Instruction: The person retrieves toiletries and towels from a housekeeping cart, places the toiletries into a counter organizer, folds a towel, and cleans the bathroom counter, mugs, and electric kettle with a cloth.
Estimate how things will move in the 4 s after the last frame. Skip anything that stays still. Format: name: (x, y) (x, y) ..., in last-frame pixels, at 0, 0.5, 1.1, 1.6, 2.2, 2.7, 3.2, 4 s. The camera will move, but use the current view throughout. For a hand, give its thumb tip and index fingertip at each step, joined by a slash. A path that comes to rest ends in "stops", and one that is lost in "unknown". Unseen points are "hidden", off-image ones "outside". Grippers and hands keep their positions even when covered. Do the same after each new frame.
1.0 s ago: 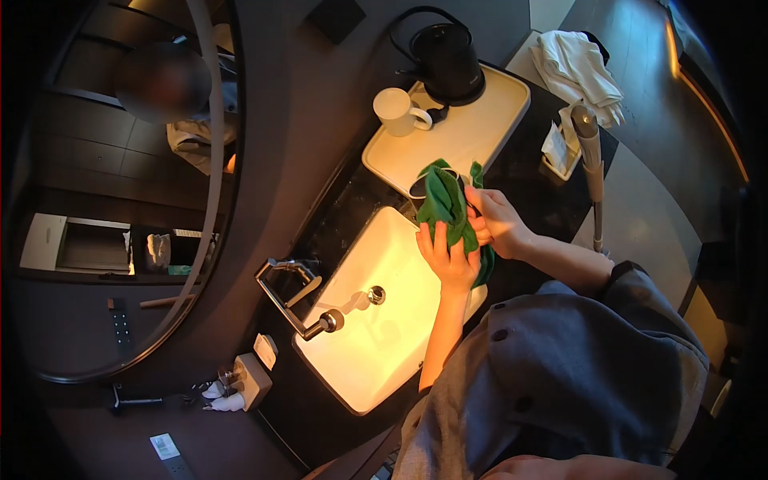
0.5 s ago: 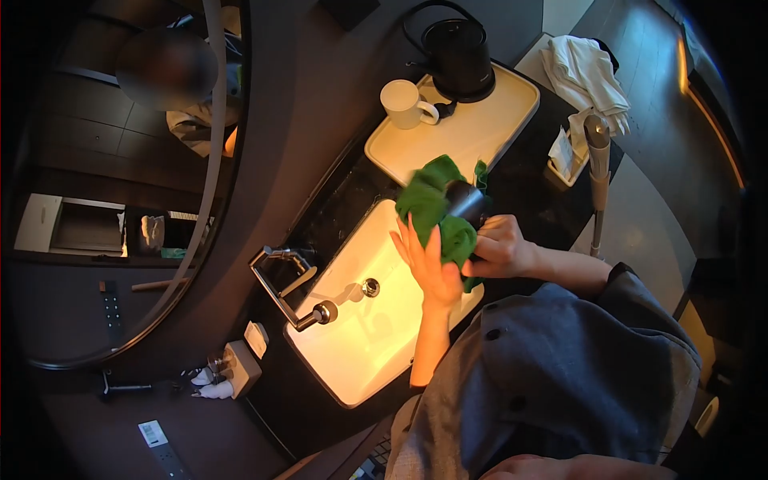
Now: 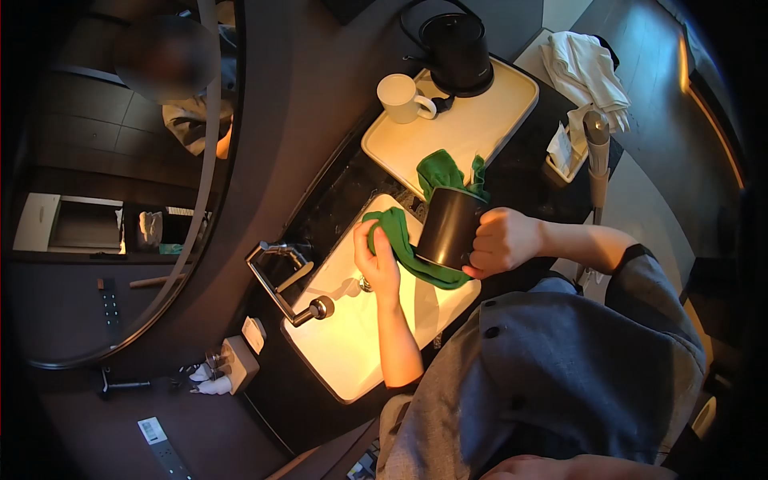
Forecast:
black mug with white rim: (450, 228) (429, 223) (420, 121) (382, 133) (382, 113) (383, 114) (402, 104) (402, 104)
green cleaning cloth: (412, 246) (477, 257) (505, 245) (494, 275) stops
small organizer box with sachets: (568, 152) (568, 152) (568, 152) (568, 152) (568, 152) (568, 152) (575, 139) (510, 92)
left hand: (385, 228)/(388, 220) (462, 243)/(448, 222) (513, 277)/(517, 259) (413, 168)/(377, 157) (404, 129)/(364, 122) (405, 132)/(363, 126) (577, 187)/(572, 163) (509, 111)/(502, 107)
right hand: (466, 265)/(488, 254) (476, 152)/(473, 176) (464, 96)/(486, 112) (405, 128)/(413, 137) (426, 99)/(422, 85) (410, 96)/(405, 82) (556, 235)/(550, 231) (651, 153)/(659, 138)

